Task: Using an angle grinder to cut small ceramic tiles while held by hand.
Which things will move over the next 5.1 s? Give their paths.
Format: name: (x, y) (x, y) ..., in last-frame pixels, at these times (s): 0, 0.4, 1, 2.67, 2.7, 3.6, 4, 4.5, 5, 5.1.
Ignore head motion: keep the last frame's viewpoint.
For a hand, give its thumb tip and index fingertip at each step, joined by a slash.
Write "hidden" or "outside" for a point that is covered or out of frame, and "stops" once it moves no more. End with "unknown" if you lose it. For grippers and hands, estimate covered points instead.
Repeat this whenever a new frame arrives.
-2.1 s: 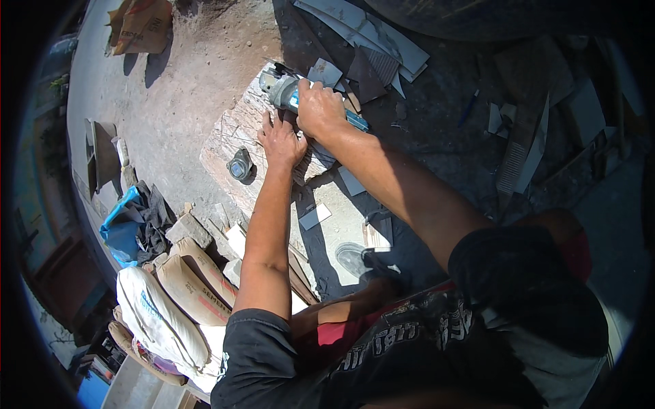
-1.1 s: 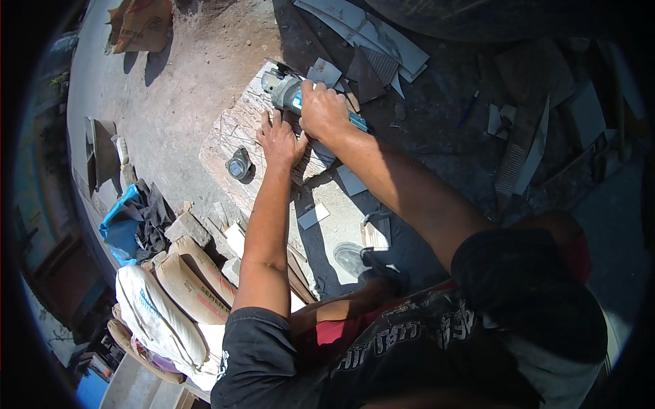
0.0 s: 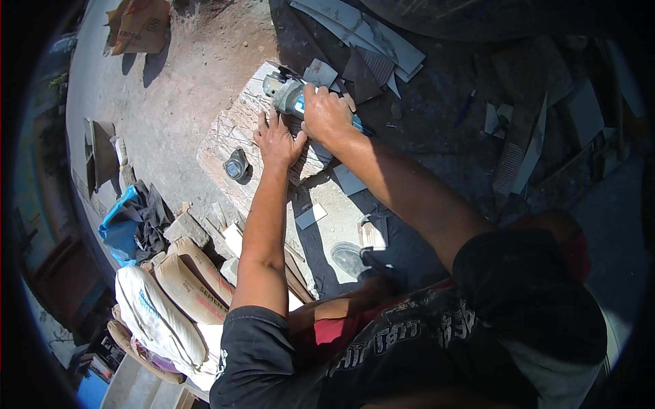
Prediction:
blue and silver angle grinder: (305, 102) (305, 105) (305, 104) (308, 105) (309, 104) (404, 108) (401, 105) (401, 110) (395, 114) (390, 114)
left hand: (307, 131)/(280, 114) (304, 134)/(278, 114) (308, 130)/(279, 115) (306, 132)/(282, 110) (305, 132)/(282, 109) (315, 97)/(279, 77) (316, 109)/(288, 83) (341, 124)/(319, 100) (320, 118)/(305, 93) (320, 118)/(304, 94)
right hand: (309, 117)/(313, 95) (310, 124)/(316, 98) (309, 115)/(313, 94) (316, 119)/(319, 98) (317, 120)/(321, 98) (395, 133)/(414, 97) (392, 133)/(407, 97) (395, 136)/(392, 104) (394, 127)/(386, 116) (390, 121)/(383, 115)

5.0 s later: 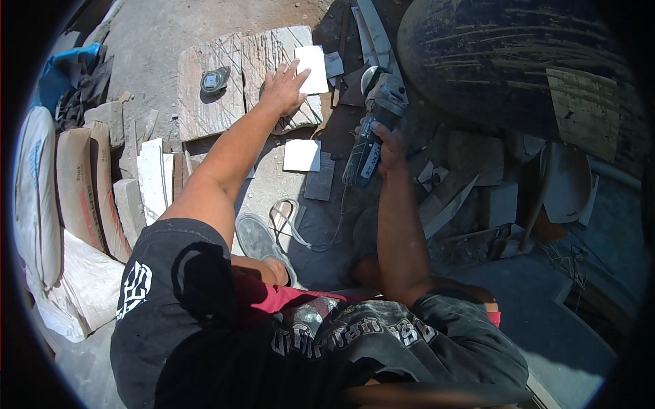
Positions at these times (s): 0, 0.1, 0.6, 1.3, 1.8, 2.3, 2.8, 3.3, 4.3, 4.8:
blue and silver angle grinder: (377, 121) (371, 119) (361, 104) (382, 109) (365, 103) (334, 125) (328, 125) (337, 123) (337, 125) (325, 125)
white rectangular ceramic tile: (311, 70) (310, 70) (310, 71) (308, 64) (279, 91) (271, 105) stops
left hand: (302, 96)/(307, 70) (302, 96)/(306, 71) (305, 96)/(311, 70) (321, 93)/(313, 61) (266, 103)/(271, 90) (248, 123)/(265, 103) (253, 118)/(264, 99) (255, 118)/(262, 100) (244, 122)/(259, 100) (261, 118)/(261, 100)
right hand: (372, 127)/(366, 120) (370, 122)/(362, 118) (359, 97)/(355, 98) (387, 103)/(369, 101) (356, 110)/(355, 96) (319, 140)/(325, 120) (314, 140)/(328, 120) (321, 137)/(334, 118) (321, 140)/(330, 116) (313, 139)/(327, 119)

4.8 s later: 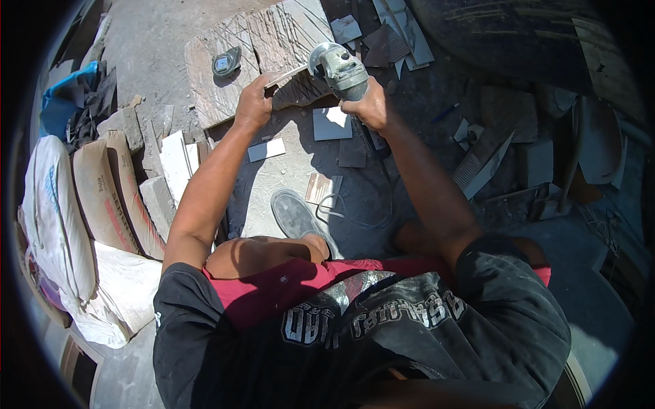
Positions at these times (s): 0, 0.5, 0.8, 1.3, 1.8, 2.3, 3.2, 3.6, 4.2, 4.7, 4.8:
blue and silver angle grinder: (353, 90) (357, 88) (350, 90) (370, 87) (388, 88) (383, 90) (390, 86) (396, 89) (400, 95) stops
white rectangular ceramic tile: (289, 75) (290, 74) (289, 75) (295, 76) (297, 69) (304, 69) (310, 62) (315, 63) (331, 67) (334, 62) (334, 61)
left hand: (285, 90)/(281, 73) (268, 96)/(281, 73) (273, 95)/(281, 73) (273, 96)/(284, 74) (280, 92)/(298, 70) (284, 92)/(303, 70) (317, 92)/(311, 66) (318, 92)/(318, 72) (317, 78)/(324, 48) (326, 77)/(317, 48) (326, 78)/(316, 48)
right hand: (342, 105)/(354, 83) (346, 105)/(356, 81) (340, 108)/(351, 82) (357, 102)/(359, 82) (375, 97)/(379, 84) (372, 99)/(375, 84) (381, 95)/(382, 86) (386, 95)/(387, 87) (388, 95)/(387, 93) (402, 90)/(389, 88) (402, 88)/(389, 85)

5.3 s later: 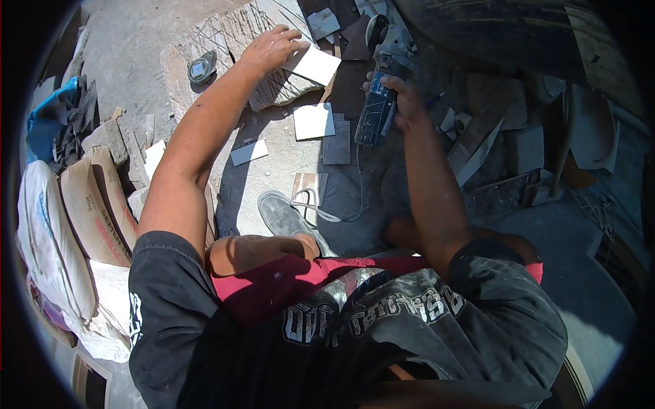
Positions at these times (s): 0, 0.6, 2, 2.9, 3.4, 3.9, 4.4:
blue and silver angle grinder: (385, 81) (390, 82) (384, 87) (371, 140) (350, 153) (330, 153) (333, 151)
white rectangular ceramic tile: (312, 63) (314, 70) (307, 41) (317, 70) (315, 77) (316, 76) (321, 78)
left hand: (284, 58)/(306, 41) (290, 67)/(306, 44) (290, 54)/(308, 28) (287, 76)/(337, 59) (287, 68)/(332, 58) (291, 70)/(335, 59) (306, 72)/(348, 60)
right hand: (384, 80)/(373, 74) (389, 81)/(378, 73) (376, 103)/(376, 83) (360, 158)/(373, 125) (340, 174)/(365, 142) (326, 176)/(344, 148) (327, 173)/(346, 145)

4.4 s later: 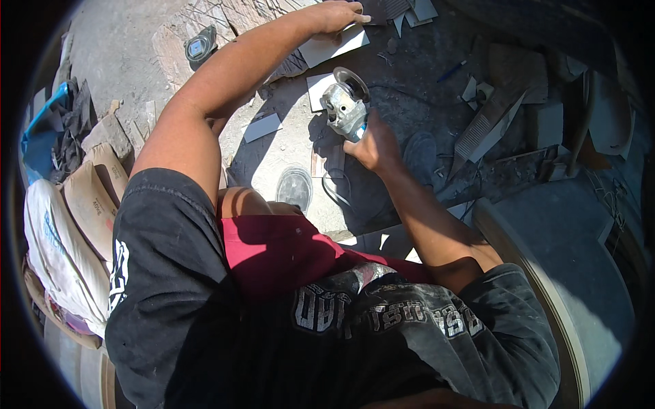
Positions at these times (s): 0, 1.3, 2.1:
left hand: (316, 37)/(363, 24) (296, 48)/(339, 29) (292, 47)/(333, 29)

